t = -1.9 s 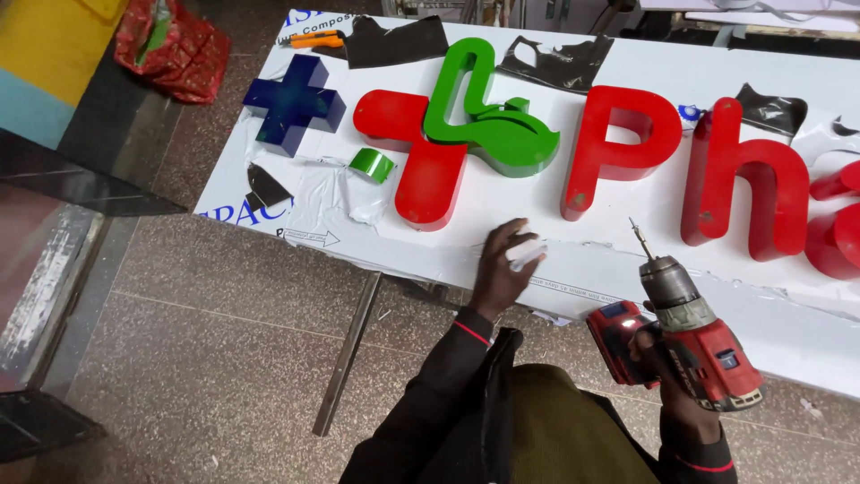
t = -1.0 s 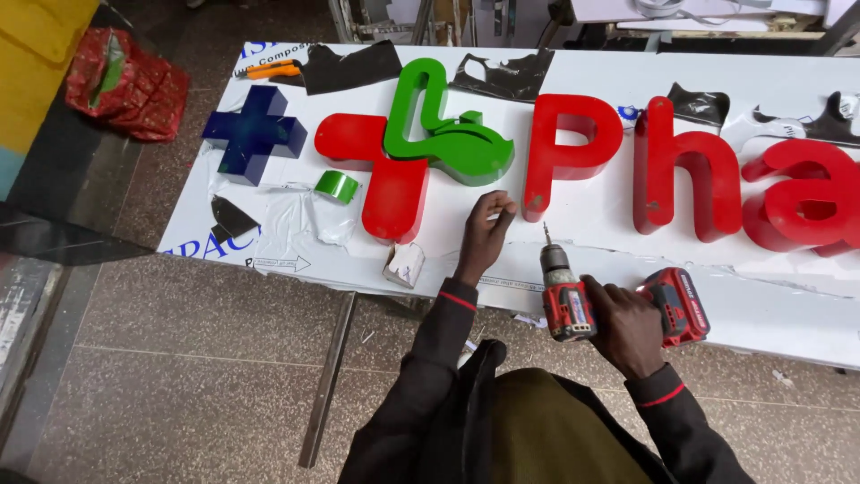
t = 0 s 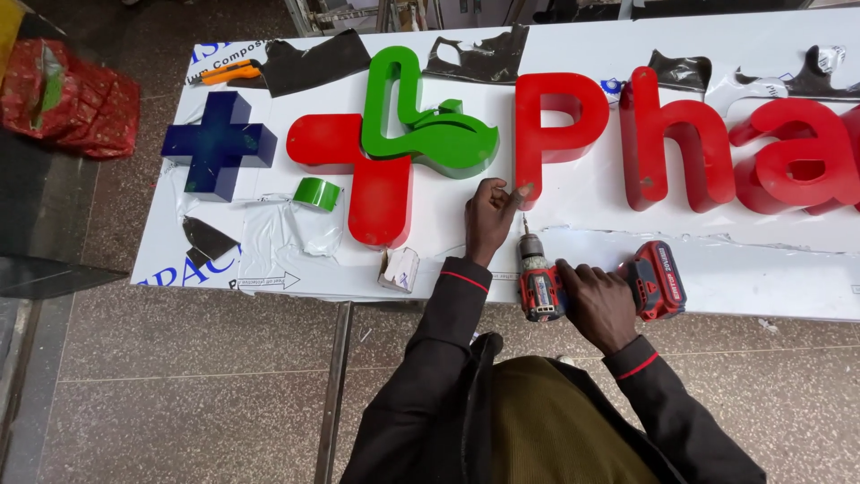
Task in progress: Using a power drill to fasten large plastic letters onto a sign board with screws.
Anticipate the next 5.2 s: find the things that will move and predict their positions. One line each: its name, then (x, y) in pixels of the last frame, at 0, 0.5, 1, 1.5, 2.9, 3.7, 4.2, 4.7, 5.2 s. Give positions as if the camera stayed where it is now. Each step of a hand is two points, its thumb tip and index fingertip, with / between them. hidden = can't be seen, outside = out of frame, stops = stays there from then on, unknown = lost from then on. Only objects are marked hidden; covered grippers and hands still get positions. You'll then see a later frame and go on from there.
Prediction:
red cordless power drill: (578, 286) (574, 285) (574, 285) (575, 286) (574, 287) (512, 241) stops
small white cardboard screw box: (398, 269) (398, 269) (398, 269) (398, 269) (398, 269) (424, 266) (420, 259) (434, 278) (434, 275)
left hand: (524, 188)/(505, 185) (523, 188)/(509, 185) (522, 188)/(512, 186) (522, 190)/(510, 189) (510, 216)/(504, 205) (414, 271)/(417, 264) (409, 267)/(400, 270) (413, 292)/(411, 280) (415, 280)/(412, 274)
right hand: (575, 298)/(559, 261) (570, 296)/(559, 263) (567, 293)/(563, 273) (566, 292)/(567, 281) (567, 299)/(558, 269) (481, 257)/(489, 263) (475, 258)/(491, 269) (483, 259)/(489, 255) (478, 258)/(489, 263)

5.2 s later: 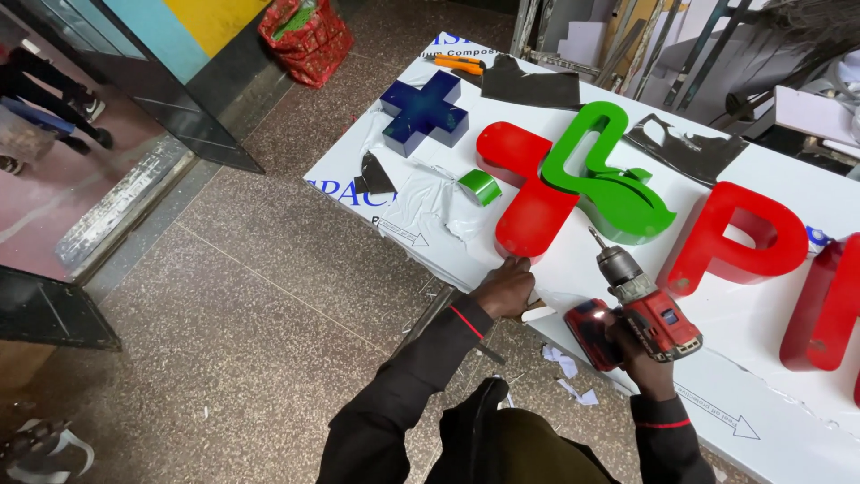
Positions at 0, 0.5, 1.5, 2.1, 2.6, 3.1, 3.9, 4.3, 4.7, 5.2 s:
red cordless power drill: (642, 317) (665, 334) (731, 358) (723, 359) (701, 425) (746, 472) outside outside outside outside
small white cardboard screw box: (535, 308) (559, 304) (597, 308) (601, 302) (589, 293) stops
small metal screw: hidden hidden hidden hidden (674, 323) (729, 355) (777, 411) (780, 429) (794, 413) (789, 399)
left hand: (521, 301)/(521, 295) (544, 298)/(541, 293) (588, 302)/(589, 294) (604, 283)/(601, 282) (658, 301)/(656, 305) (726, 335)/(723, 344) (772, 388)/(776, 395) (765, 402)/(771, 412) (779, 388)/(792, 400) (780, 388)/(795, 393)
right hand: (606, 313)/(613, 323) (629, 327)/(642, 340) (694, 353)/(705, 362) (690, 354)/(703, 365) (695, 399)/(703, 410) (735, 453)/(741, 471) outside outside outside outside

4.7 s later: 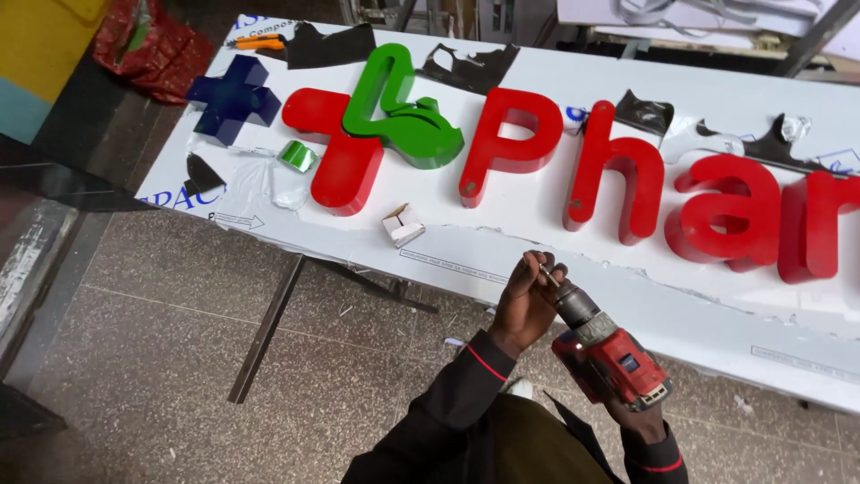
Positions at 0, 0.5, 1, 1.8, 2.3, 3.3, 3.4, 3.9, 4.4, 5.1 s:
red cordless power drill: (611, 355) (613, 340) (626, 332) (617, 320) (610, 316) (610, 314) (610, 317) (611, 316) (609, 310) (609, 308)
small metal screw: (543, 269) (537, 259) (577, 251) (572, 242) (572, 238) (571, 232) (571, 235) (572, 234) (571, 232) hidden
left hand: (527, 253)/(541, 259) (528, 252)/(540, 253) (583, 243)/(575, 255) (571, 249)/(576, 241) (568, 249)/(573, 251) (573, 208)/(565, 203) (577, 208)/(564, 202) (578, 208)/(564, 204) (578, 207)/(565, 204) (452, 229)/(457, 222)
right hand: (594, 367)/(605, 358) (594, 349)/(603, 329) (614, 350)/(613, 307) (606, 334)/(599, 295) (603, 332)/(596, 292) (600, 330)/(597, 292) (601, 329)/(598, 296) (602, 328)/(601, 306) (600, 322)/(602, 303) (603, 329)/(596, 286)

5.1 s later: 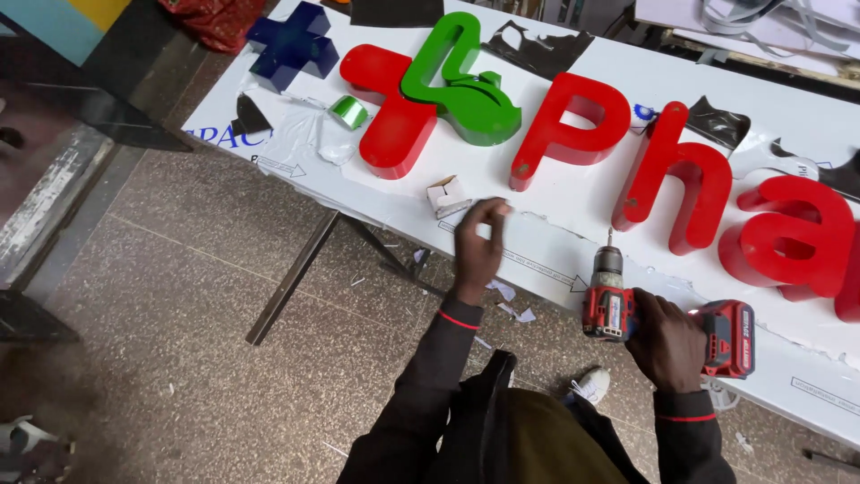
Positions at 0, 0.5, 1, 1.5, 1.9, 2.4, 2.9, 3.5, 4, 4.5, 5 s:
red cordless power drill: (645, 320) (622, 284) (662, 280) (661, 283) (658, 281) (657, 280) (654, 280) (645, 297) (651, 315) (651, 319) (672, 344)
small white cardboard screw box: (447, 196) (453, 201) (458, 205) (458, 213) (458, 208) (457, 207) (477, 202) stops
small metal screw: hidden hidden hidden hidden hidden hidden hidden (590, 203) (617, 228) (609, 232) (629, 249)
left hand: (504, 210)/(511, 204) (446, 204)/(452, 201) (450, 205)/(445, 196) (454, 203)/(447, 197) (452, 202)/(447, 195) (453, 201)/(453, 201) (467, 189)/(465, 189) (586, 196)/(593, 190) (619, 212)/(619, 215) (609, 223)/(607, 225) (635, 241)/(634, 249)
right hand: (634, 339)/(635, 295) (593, 286)/(600, 273) (632, 273)/(640, 264) (631, 276)/(640, 269) (630, 275)/(640, 265) (626, 269)/(624, 292) (619, 271)/(620, 291) (624, 286)/(630, 290) (627, 315)/(633, 299) (625, 321)/(633, 309) (647, 349)/(663, 314)

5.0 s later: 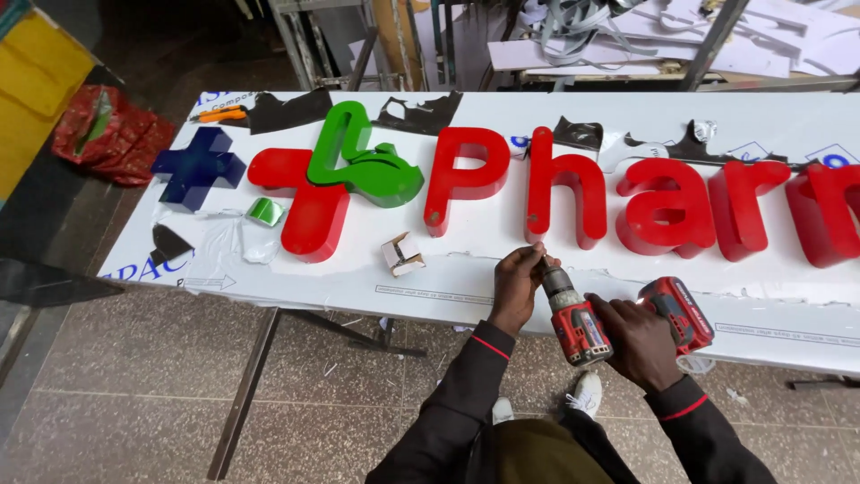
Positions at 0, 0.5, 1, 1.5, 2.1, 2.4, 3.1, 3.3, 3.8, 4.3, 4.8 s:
red cordless power drill: (607, 323) (645, 325) (646, 325) (642, 323) (639, 325) (640, 325) (639, 318) (637, 316) (614, 310) (564, 282) (554, 285)
small metal screw: (542, 251) (588, 254) (590, 254) (591, 253) (587, 252) (588, 253) (591, 249) (589, 247) hidden hidden hidden
left hand: (542, 244)/(545, 250) (578, 264)/(588, 257) (580, 264)/(589, 256) (580, 262)/(589, 253) (588, 227)/(583, 213) (594, 224)/(587, 214) (595, 227)/(587, 216) (593, 228)/(586, 215) (497, 256)/(501, 250) (393, 252)/(395, 251) (392, 254)/(391, 252)
right hand: (590, 335)/(590, 299) (639, 344)/(624, 303) (640, 340)/(627, 300) (636, 337)/(624, 302) (625, 338)/(629, 318) (629, 336)/(632, 319) (628, 325)/(629, 313) (626, 323)/(627, 311) (601, 321)/(598, 287) (526, 293)/(536, 295) (528, 293)/(540, 293)

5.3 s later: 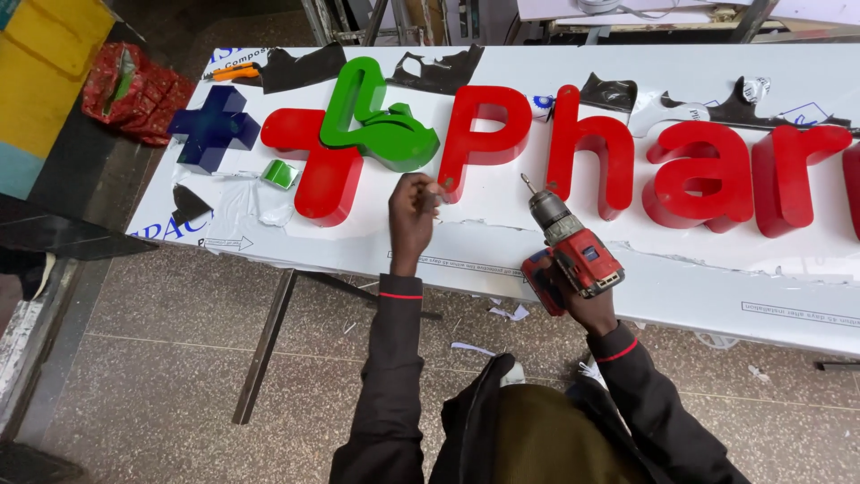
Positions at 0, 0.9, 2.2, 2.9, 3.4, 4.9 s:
red cordless power drill: (572, 258) (587, 266) (639, 223) (562, 227) (552, 213) (551, 199)
small metal screw: hidden (530, 193) (622, 132) (592, 157) (586, 152) (584, 145)
left hand: (432, 185)/(433, 179) (521, 181)/(523, 183) (612, 74)/(617, 80) (636, 113)/(625, 117) stops
right hand: (545, 264)/(557, 261) (557, 268)/(562, 281) (623, 213)/(610, 209) (568, 210)/(563, 206) (559, 195)/(546, 186) (561, 180)/(544, 172)

